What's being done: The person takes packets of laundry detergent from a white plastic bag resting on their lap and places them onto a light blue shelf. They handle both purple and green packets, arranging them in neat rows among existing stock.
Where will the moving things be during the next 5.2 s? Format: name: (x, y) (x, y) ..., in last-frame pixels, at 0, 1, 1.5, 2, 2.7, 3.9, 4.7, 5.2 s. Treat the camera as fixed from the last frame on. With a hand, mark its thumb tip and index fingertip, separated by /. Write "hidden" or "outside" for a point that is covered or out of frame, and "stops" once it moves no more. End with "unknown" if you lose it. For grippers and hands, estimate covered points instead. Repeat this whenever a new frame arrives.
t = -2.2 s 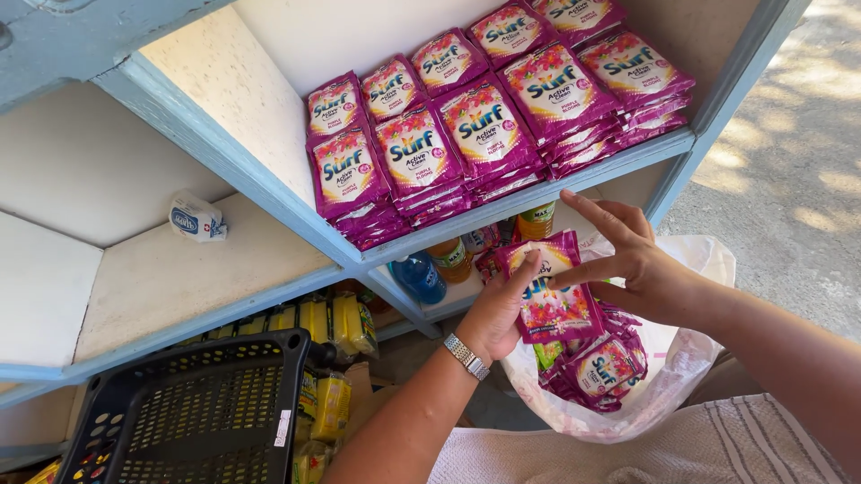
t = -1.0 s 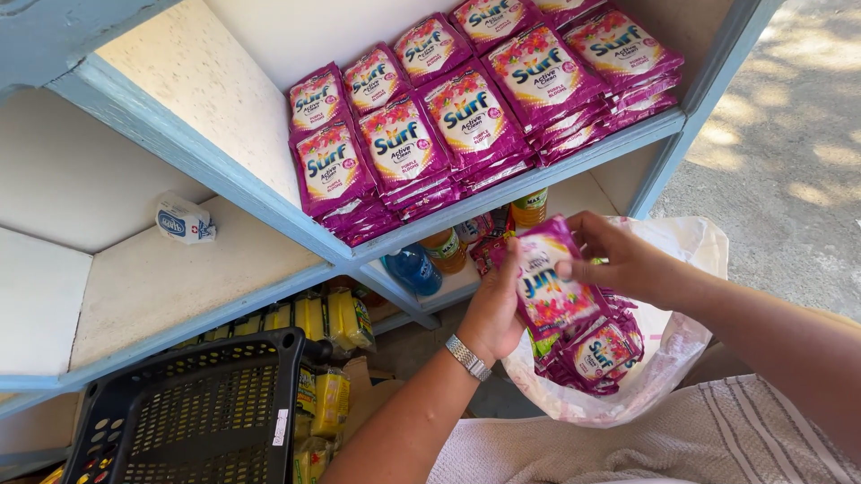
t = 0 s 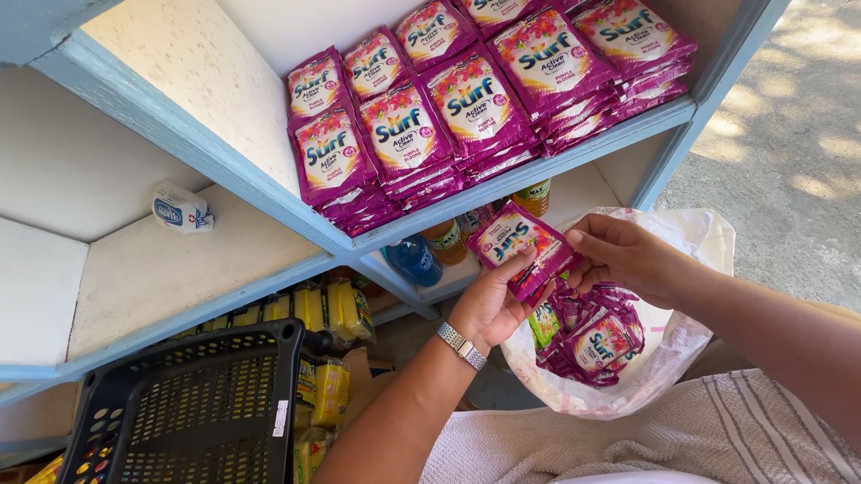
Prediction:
purple Surf detergent twin packet: (521, 249) (518, 250) (511, 245) (527, 246) (572, 250) (551, 257) (580, 131) (626, 15)
left hand: (528, 250)/(535, 244) (518, 245)/(532, 247) (529, 252)/(516, 232) (497, 241)/(513, 236) (548, 270)/(543, 247) (503, 240)/(521, 242) (520, 120)/(514, 113) outside
right hand: (577, 237)/(565, 245) (573, 242)/(565, 258) (568, 239)/(554, 261) (568, 241)/(559, 241) (597, 216)/(585, 197) (590, 239)/(567, 244) (651, 107)/(623, 110) (701, 23)/outside

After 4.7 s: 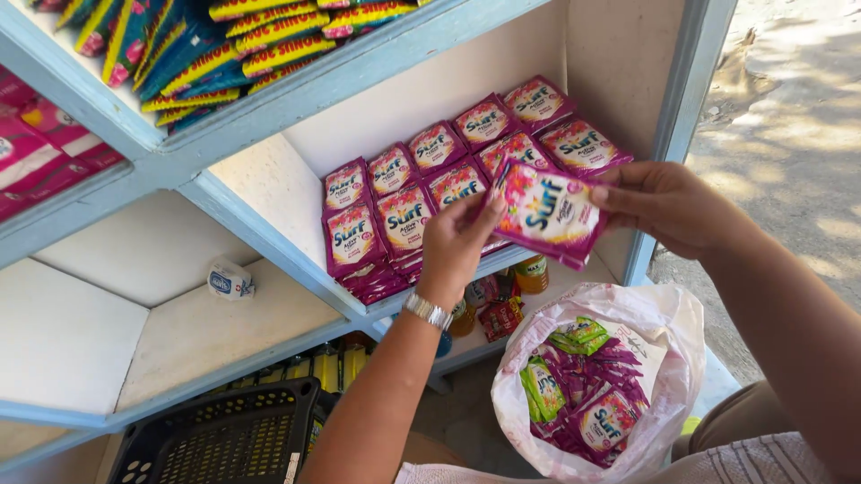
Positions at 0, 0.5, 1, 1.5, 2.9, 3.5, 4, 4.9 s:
purple Surf detergent twin packet: (550, 211) (587, 125) (568, 137) (592, 140) hidden hidden hidden hidden
left hand: (499, 203)/(499, 197) (545, 103)/(539, 103) (537, 120)/(532, 115) (591, 149)/(578, 115) (507, 341)/(510, 329) (510, 339)/(516, 328) (518, 345)/(522, 332) (545, 388)/(547, 365)
right hand: (603, 193)/(585, 195) (633, 134)/(624, 114) (600, 160)/(594, 139) (612, 163)/(604, 148) (532, 400)/(523, 397) (580, 409)/(571, 404) (563, 374)/(557, 367) (548, 353)/(548, 352)

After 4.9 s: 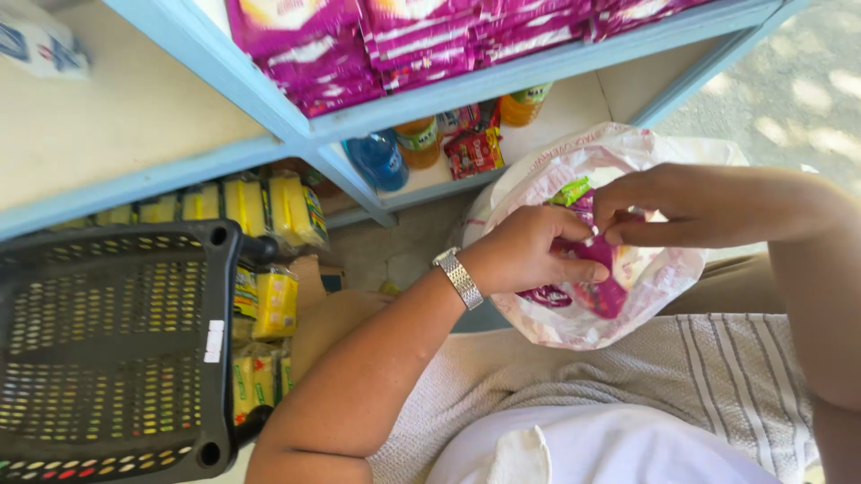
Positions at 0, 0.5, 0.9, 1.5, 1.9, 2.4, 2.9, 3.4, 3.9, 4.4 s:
purple Surf detergent twin packet: (595, 262) (591, 218) (579, 193) (575, 189) (584, 191) (585, 194) (592, 233) (611, 198) (627, 188) (609, 219)
left hand: (601, 285)/(594, 254) (572, 221)/(580, 202) (553, 199)/(558, 186) (547, 191)/(550, 172) (555, 186)/(530, 119) (558, 191)/(553, 172) (588, 193)/(577, 183) (590, 235)/(567, 145) (587, 272)/(583, 252) (583, 211)/(605, 219)
right hand: (614, 243)/(604, 239) (646, 172)/(625, 161) (640, 169)/(619, 144) (630, 167)/(609, 117) (632, 164)/(613, 121) (623, 179)/(613, 156) (593, 232)/(569, 184) (637, 169)/(613, 162) (685, 114)/(652, 120) (641, 148)/(625, 133)

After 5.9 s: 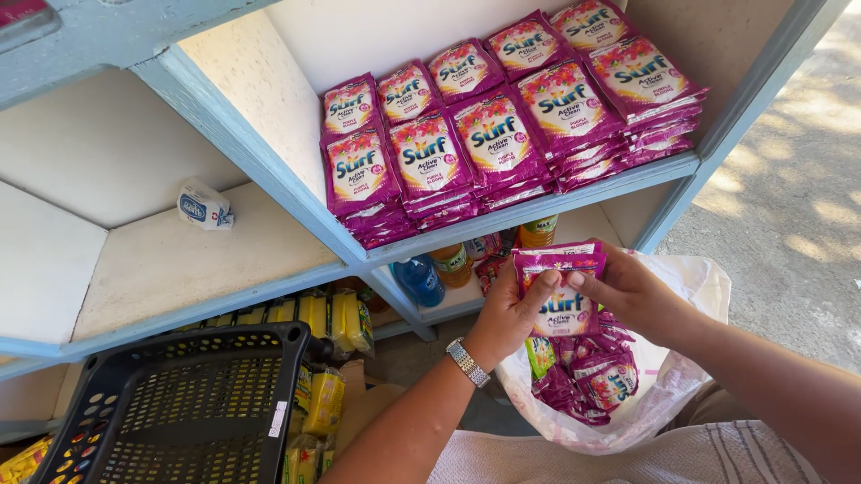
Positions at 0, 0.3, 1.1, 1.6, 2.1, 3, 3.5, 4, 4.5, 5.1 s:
purple Surf detergent twin packet: (560, 290) (569, 289) (581, 285) (626, 248) (618, 101) (555, 18) (545, 27) hidden hidden hidden
left hand: (550, 279)/(553, 262) (569, 298)/(568, 269) (565, 305)/(570, 293) (587, 279)/(600, 258) (582, 138)/(590, 123) (559, 51)/(563, 42) (576, 166)/(588, 138) (573, 274)/(581, 253) (546, 302)/(556, 285) (544, 306)/(555, 287)
right hand: (571, 277)/(557, 266) (583, 259)/(566, 256) (601, 257)/(587, 259) (659, 223)/(627, 216) (649, 78)/(620, 71) (563, 1)/outside (541, 11)/(535, 6) (576, 163)/(561, 151) (588, 339)/(577, 329) (580, 329)/(577, 320)

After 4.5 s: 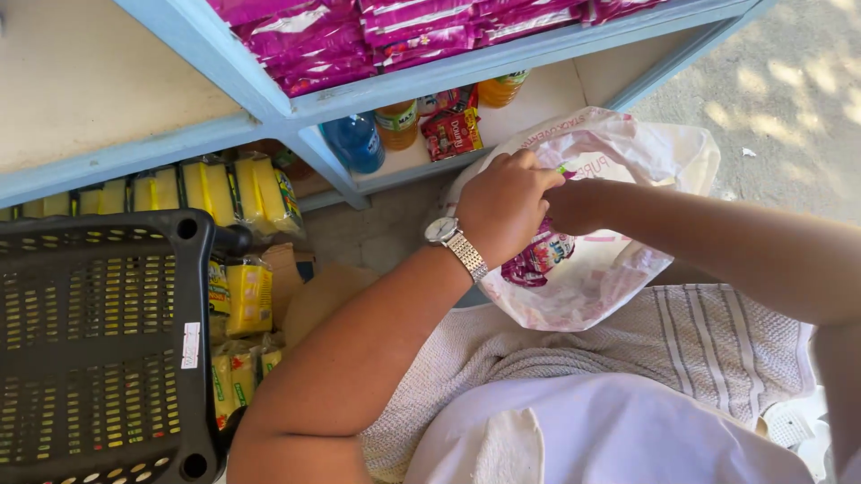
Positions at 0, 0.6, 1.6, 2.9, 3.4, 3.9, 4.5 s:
green Surf detergent twin packet: hidden hidden (557, 190) (551, 157) (551, 144) (551, 139) (557, 162)
left hand: (544, 206)/(559, 185) (539, 211)/(556, 186) (563, 185)/(551, 179) (582, 160)/(571, 137) (577, 198)/(572, 135) (565, 190)/(557, 103) (565, 173)/(595, 133)
right hand: (557, 238)/(544, 225) (540, 222)/(536, 211) (611, 175)/(607, 137) (605, 160)/(603, 134) (612, 161)/(612, 112) (616, 171)/(630, 68) (616, 163)/(603, 114)

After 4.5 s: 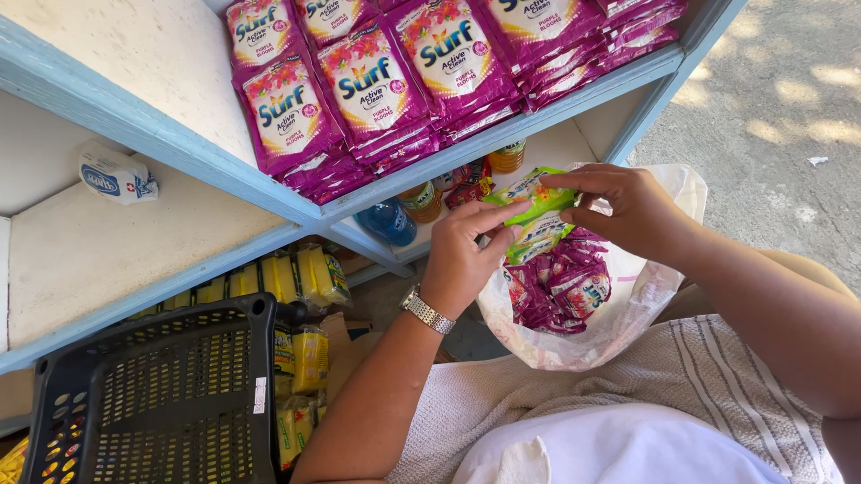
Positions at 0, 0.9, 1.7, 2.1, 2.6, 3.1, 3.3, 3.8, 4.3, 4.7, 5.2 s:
green Surf detergent twin packet: (534, 215) (543, 230) (565, 199) (583, 209) (581, 211) (562, 224) (547, 211) (518, 208) (534, 215) (535, 216) (534, 208)
left hand: (515, 232)/(527, 199) (516, 227)/(524, 211) (550, 263)/(546, 224) (554, 265)/(559, 251) (555, 265)/(565, 243) (502, 199)/(542, 213) (491, 191)/(532, 197) (498, 203)/(500, 184) (509, 204)/(515, 191) (520, 214)/(517, 197) (526, 230)/(516, 199)
right hand: (564, 216)/(543, 179) (567, 219)/(554, 204) (588, 172)/(579, 163) (621, 132)/(616, 122) (611, 145)/(605, 136) (582, 201)/(570, 181) (577, 242)/(556, 220) (563, 249)/(558, 224) (560, 196)/(554, 189) (561, 191)/(553, 211) (571, 200)/(549, 203)

